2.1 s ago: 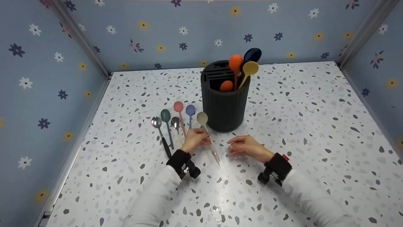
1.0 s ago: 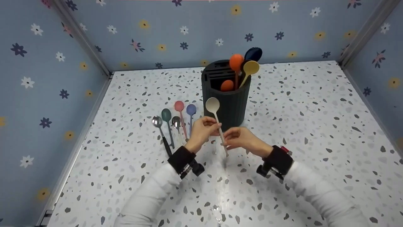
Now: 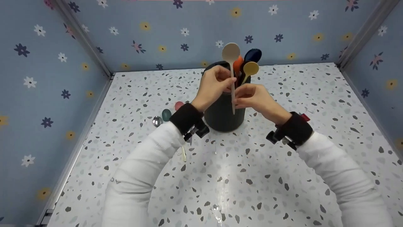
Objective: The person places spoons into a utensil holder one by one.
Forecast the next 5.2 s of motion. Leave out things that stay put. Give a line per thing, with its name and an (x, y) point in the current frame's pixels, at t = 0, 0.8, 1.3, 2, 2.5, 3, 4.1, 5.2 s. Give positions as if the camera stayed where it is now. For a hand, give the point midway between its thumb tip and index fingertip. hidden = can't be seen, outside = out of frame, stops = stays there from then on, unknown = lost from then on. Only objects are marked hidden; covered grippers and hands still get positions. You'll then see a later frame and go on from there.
beige spoon: (232, 78) (241, 55) (240, 71) stops
purple spoon: (191, 118) (191, 118) (191, 118) (191, 118) (191, 118) (191, 118) (192, 123) (200, 125)
left hand: (229, 75) (237, 53) (224, 62) (190, 79) (185, 97) (187, 112) (187, 124) (196, 123)
right hand: (229, 95) (233, 71) (239, 78) (236, 96) (235, 106) (236, 114) (234, 127) (231, 133)

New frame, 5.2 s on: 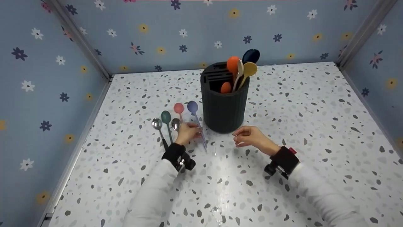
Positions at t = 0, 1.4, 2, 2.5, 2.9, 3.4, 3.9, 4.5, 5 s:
purple spoon: (199, 126) (207, 120) (205, 108) (204, 88) (200, 61) (199, 48) (214, 82) stops
left hand: (196, 125) (206, 123) (205, 112) (205, 92) (202, 65) (201, 53) (196, 69) (185, 89) (181, 107)
right hand: (230, 134) (212, 135) (211, 126) (212, 107) (211, 84) (209, 71) (207, 73) (209, 88) (212, 107)

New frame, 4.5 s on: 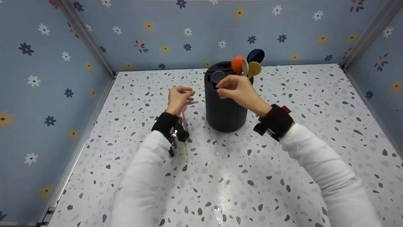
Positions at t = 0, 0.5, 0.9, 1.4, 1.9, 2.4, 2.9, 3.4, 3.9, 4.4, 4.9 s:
steel spoon with cream handle: (185, 148) (185, 148) (185, 148) (185, 148) (183, 139) (185, 138) (190, 137) (198, 137) (209, 136) (214, 135) (216, 130)
left hand: (189, 88) (184, 106) (180, 117) (175, 124) (176, 129) (177, 130) (183, 129) (191, 128) (200, 127) (205, 127) (208, 119)
right hand: (214, 87) (215, 106) (220, 115) (223, 125) (225, 130) (226, 133) (227, 136) (222, 139) (216, 144) (213, 147) (215, 143)

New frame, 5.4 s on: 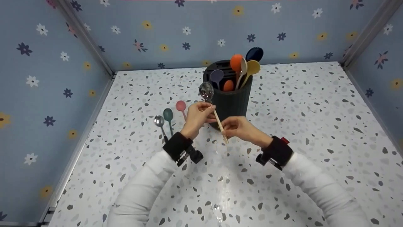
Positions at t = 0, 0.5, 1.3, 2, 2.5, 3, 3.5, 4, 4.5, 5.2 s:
steel spoon with cream handle: (216, 115) (216, 95) (212, 60) (206, 60) (212, 68) (216, 75) stops
left hand: (210, 104) (211, 85) (207, 52) (200, 53) (192, 75) (183, 91) (175, 104) (169, 113) (166, 117) (168, 123)
right hand: (216, 128) (217, 111) (213, 80) (209, 71) (206, 82) (208, 97) (211, 110) (216, 120) (223, 128) (225, 134)

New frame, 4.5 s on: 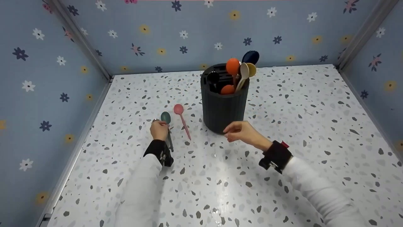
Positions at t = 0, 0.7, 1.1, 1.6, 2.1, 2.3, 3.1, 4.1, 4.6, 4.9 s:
dark green spoon: (169, 132) (170, 132) (173, 132) (179, 134) (190, 134) (196, 136) (210, 136) (212, 113) (211, 82) (212, 68)
left hand: (164, 121) (165, 126) (168, 129) (174, 130) (186, 131) (191, 132) (205, 131) (208, 109) (208, 80) (207, 67)
right hand: (221, 131) (223, 137) (221, 140) (219, 143) (217, 144) (216, 145) (215, 146) (214, 127) (213, 100) (212, 86)

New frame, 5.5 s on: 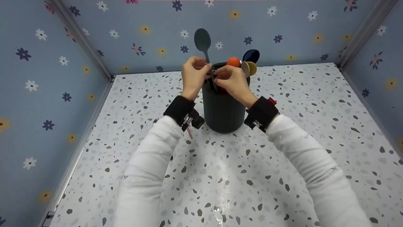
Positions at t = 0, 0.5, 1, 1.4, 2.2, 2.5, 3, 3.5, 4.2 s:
dark green spoon: (208, 61) (216, 81) stops
steel spoon with black handle: (164, 134) (164, 134) (164, 134) (164, 134) (164, 134) (164, 134) (166, 135) (165, 135) (173, 128)
left hand: (205, 61) (192, 77) (175, 98) (166, 109) (159, 122) (160, 125) (155, 129) (154, 129) (160, 130)
right hand: (211, 75) (209, 88) (212, 105) (216, 115) (225, 125) (226, 127) (227, 130) (228, 132) (226, 136)

